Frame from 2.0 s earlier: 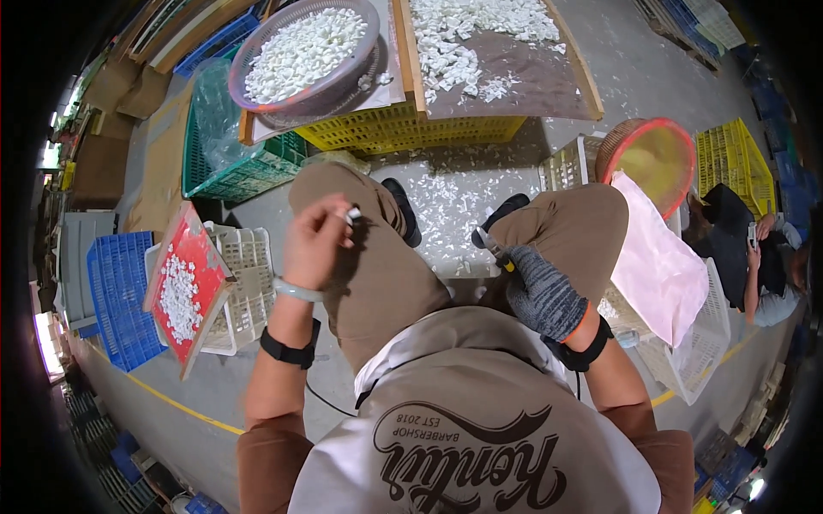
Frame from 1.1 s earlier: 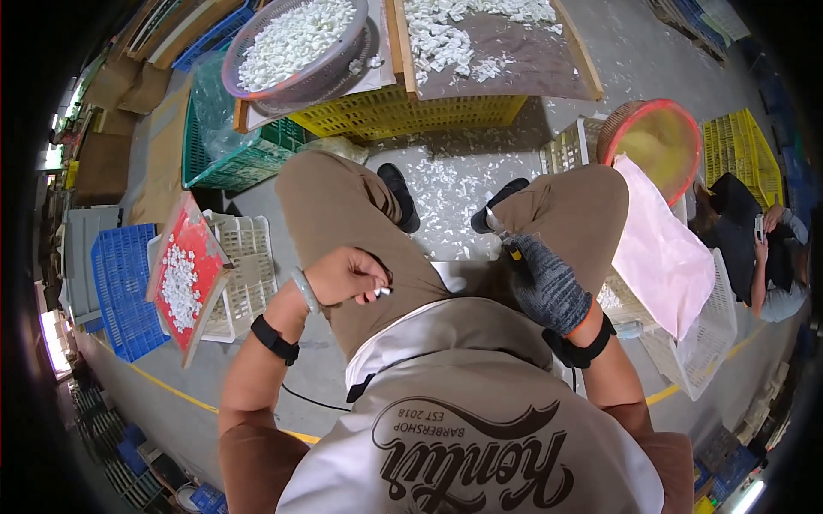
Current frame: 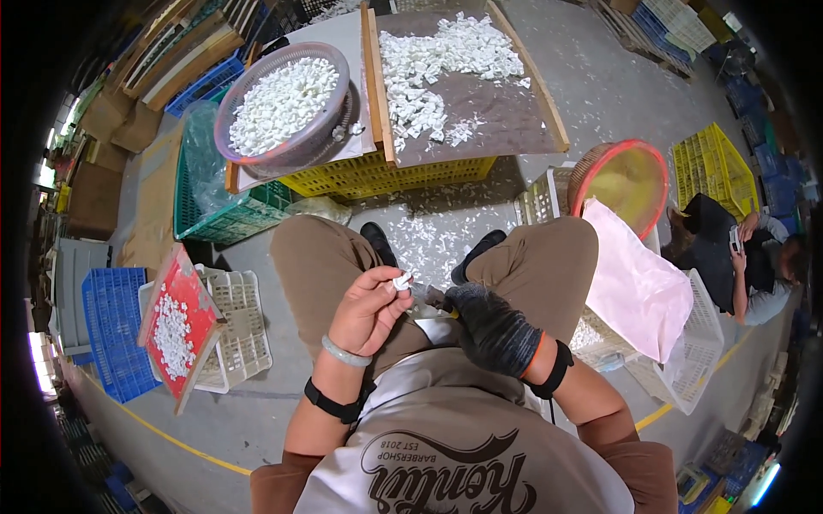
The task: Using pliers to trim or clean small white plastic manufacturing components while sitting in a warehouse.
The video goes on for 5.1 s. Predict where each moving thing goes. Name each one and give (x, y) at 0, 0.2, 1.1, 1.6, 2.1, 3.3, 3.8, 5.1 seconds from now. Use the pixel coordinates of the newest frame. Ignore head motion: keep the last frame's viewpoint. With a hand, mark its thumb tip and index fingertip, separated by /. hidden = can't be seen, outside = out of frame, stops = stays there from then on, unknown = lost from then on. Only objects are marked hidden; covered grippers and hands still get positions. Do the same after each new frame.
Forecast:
yellow-and-black cutting pliers: (440, 302) (440, 300) (454, 298) (438, 299) (438, 296) (475, 271) (472, 232) (455, 178)
small white plastic part: (403, 280) (404, 282) (396, 284) (406, 286) (408, 289) (301, 152) hidden hidden
left hand: (390, 285)/(396, 273) (392, 285)/(398, 273) (385, 285)/(393, 270) (393, 288)/(399, 278) (399, 289)/(403, 283) (291, 181)/(296, 166) (392, 246)/(402, 239) (393, 243)/(403, 240)
right hand: (460, 324)/(447, 305) (464, 319)/(458, 305) (455, 325)/(447, 300) (461, 320)/(458, 303) (460, 310)/(458, 291) (468, 289)/(467, 273) (468, 259)/(464, 253) (450, 202)/(448, 198)

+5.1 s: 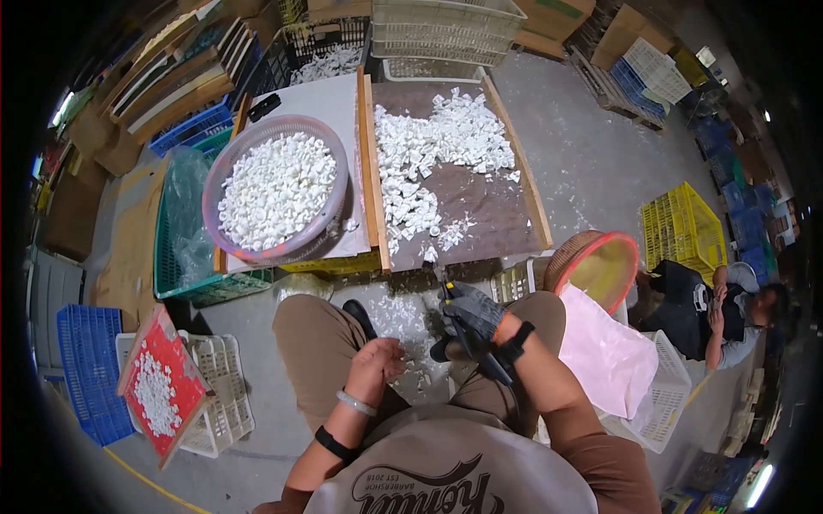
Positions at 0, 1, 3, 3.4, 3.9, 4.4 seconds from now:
yellow-and-black cutting pliers: (447, 285) (439, 383) (431, 393) (432, 393) (434, 395) (447, 397)
small white plastic part: (431, 254) (394, 367) (406, 401) (409, 403) (409, 403) (419, 394)
left hand: (390, 348)/(399, 345) (384, 359)/(392, 352) (392, 383)/(406, 381) (398, 385)/(409, 386) (399, 385)/(410, 386) (418, 376)/(425, 378)
right hand: (443, 310)/(441, 304) (460, 419)/(435, 398) (459, 408)/(449, 389) (458, 405)/(451, 386) (462, 407)/(455, 391) (465, 408)/(460, 395)

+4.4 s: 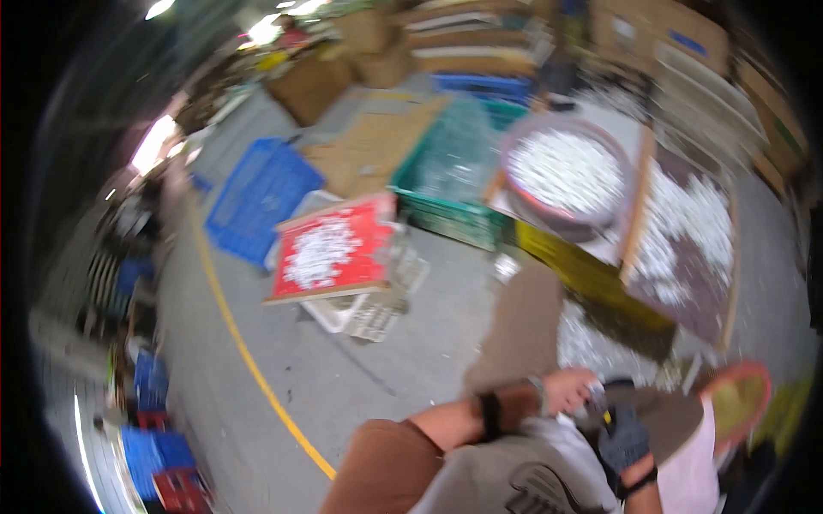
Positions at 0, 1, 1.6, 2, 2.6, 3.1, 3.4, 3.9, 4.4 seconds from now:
small white plastic part: (594, 388) (604, 383) (590, 383) (591, 378) (588, 377) (587, 373) (586, 375) (593, 371) (594, 372)
left hand: (593, 379)/(595, 385) (604, 372)/(600, 379) (587, 385)/(590, 385) (593, 372)/(594, 376) (590, 370)/(592, 374) (586, 368)/(591, 369) (583, 370)/(588, 372) (586, 366)/(598, 363) (585, 369)/(594, 364)
right hand: (607, 428)/(613, 413) (610, 429)/(615, 402) (598, 424)/(606, 408) (602, 425)/(613, 405) (607, 418)/(612, 403) (607, 420)/(614, 401) (607, 418)/(612, 403) (594, 433)/(594, 415) (600, 427)/(602, 416)

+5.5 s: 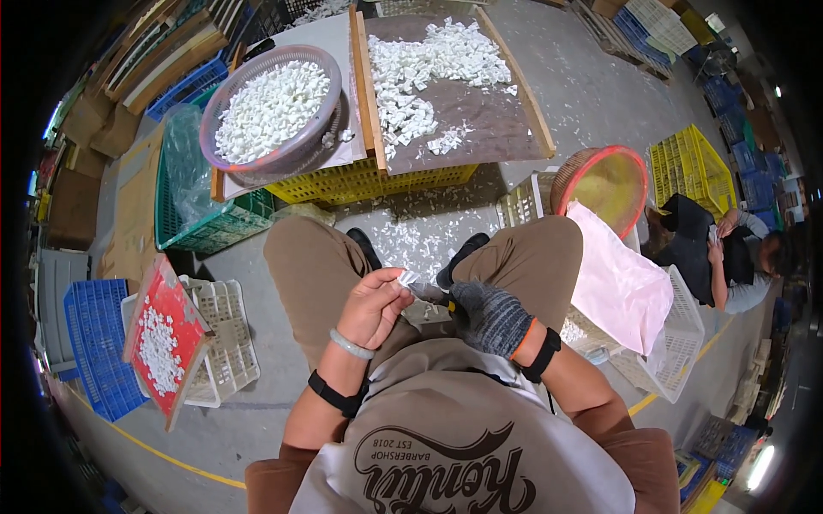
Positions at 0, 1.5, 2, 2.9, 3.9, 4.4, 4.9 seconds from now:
yellow-and-black cutting pliers: (438, 297) (435, 298) (437, 301) (450, 222) (442, 222) (455, 264) (459, 313)
small white plastic part: (406, 278) (406, 283) (406, 283) (429, 277) (507, 298) (418, 288) (414, 293)
left hand: (394, 282)/(399, 271) (395, 285)/(401, 273) (395, 287)/(400, 275) (419, 272)/(439, 276) (499, 292)/(514, 304) (404, 283)/(421, 278) (401, 294)/(408, 277)
right hand: (459, 314)/(457, 306) (459, 319)/(451, 300) (461, 322)/(453, 305) (467, 255)/(466, 247) (447, 252)/(451, 250) (462, 303)/(450, 291) (476, 343)/(460, 330)

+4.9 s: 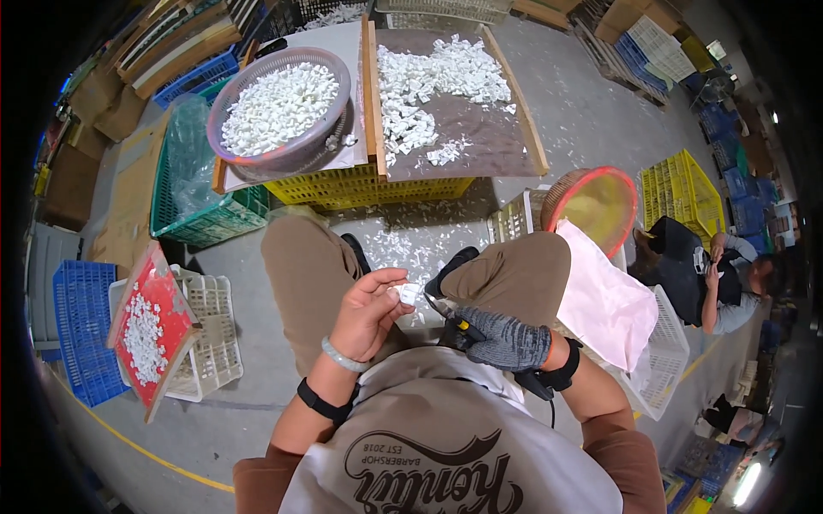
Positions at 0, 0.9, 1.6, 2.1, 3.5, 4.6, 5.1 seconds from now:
yellow-and-black cutting pliers: (450, 316) (448, 313) (448, 314) (448, 311) (434, 308) hidden hidden
left hand: (396, 292)/(404, 277) (404, 300)/(411, 288) (401, 300)/(408, 290) (400, 300)/(406, 288) (397, 304)/(402, 289) (388, 270)/(389, 260) (376, 278)/(379, 266)
right hand: (465, 347)/(450, 333) (461, 337)/(461, 328) (467, 334)/(461, 326) (464, 339)/(461, 324) (460, 339)/(458, 317) (435, 292)/(435, 277) (432, 292)/(430, 282)

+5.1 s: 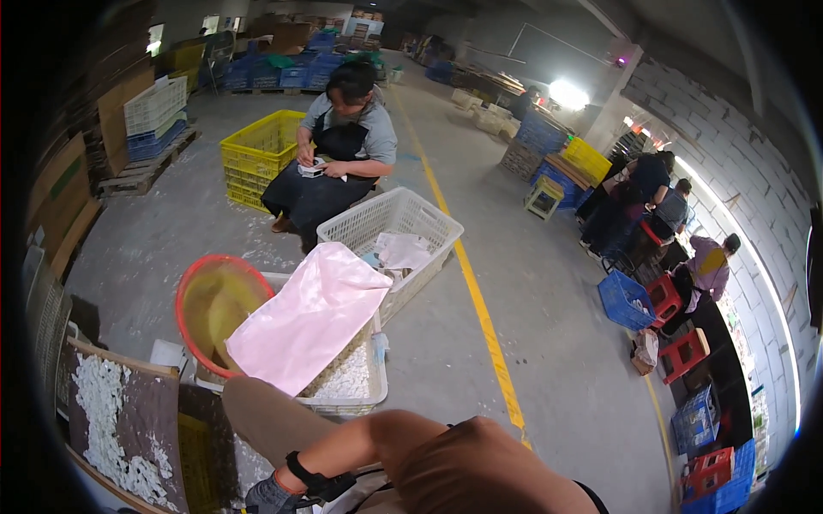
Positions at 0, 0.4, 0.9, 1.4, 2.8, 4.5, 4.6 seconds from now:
yellow-and-black cutting pliers: hidden (276, 492) outside outside outside stops
right hand: outside (316, 496)/(308, 498) outside (306, 512)/(298, 507) (294, 508)/(270, 509) outside/(278, 510) (305, 513)/(277, 510)

